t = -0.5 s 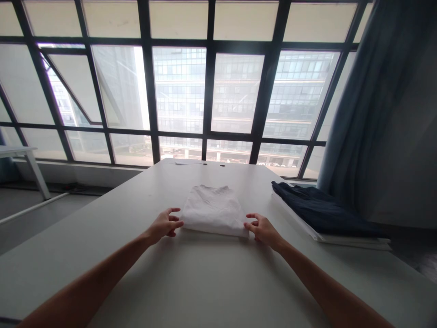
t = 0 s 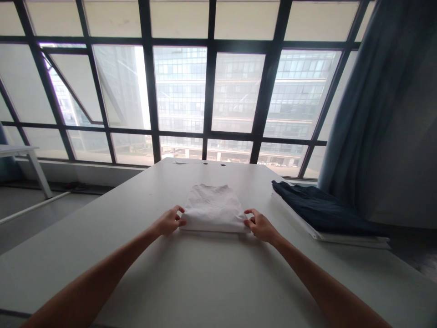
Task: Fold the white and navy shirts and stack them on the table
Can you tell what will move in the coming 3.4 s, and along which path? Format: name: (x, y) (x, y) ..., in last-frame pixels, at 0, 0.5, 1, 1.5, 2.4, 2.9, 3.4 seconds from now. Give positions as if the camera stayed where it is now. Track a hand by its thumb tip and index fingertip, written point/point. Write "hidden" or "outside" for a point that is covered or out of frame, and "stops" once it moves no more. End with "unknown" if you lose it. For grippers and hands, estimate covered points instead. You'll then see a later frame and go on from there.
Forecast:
folded white shirt: (214, 209) (215, 210) (213, 211) (215, 214) (214, 231) (214, 234) (220, 251)
left hand: (188, 223)/(184, 214) (189, 221)/(184, 212) (186, 221)/(183, 215) (190, 223)/(192, 213) (203, 238)/(206, 240) (195, 226)/(194, 214) (202, 233)/(203, 218)
right hand: (244, 220)/(244, 215) (245, 221)/(246, 218) (244, 224)/(245, 217) (247, 227)/(246, 216) (229, 225)/(228, 227) (215, 248)/(213, 228) (203, 246)/(200, 226)

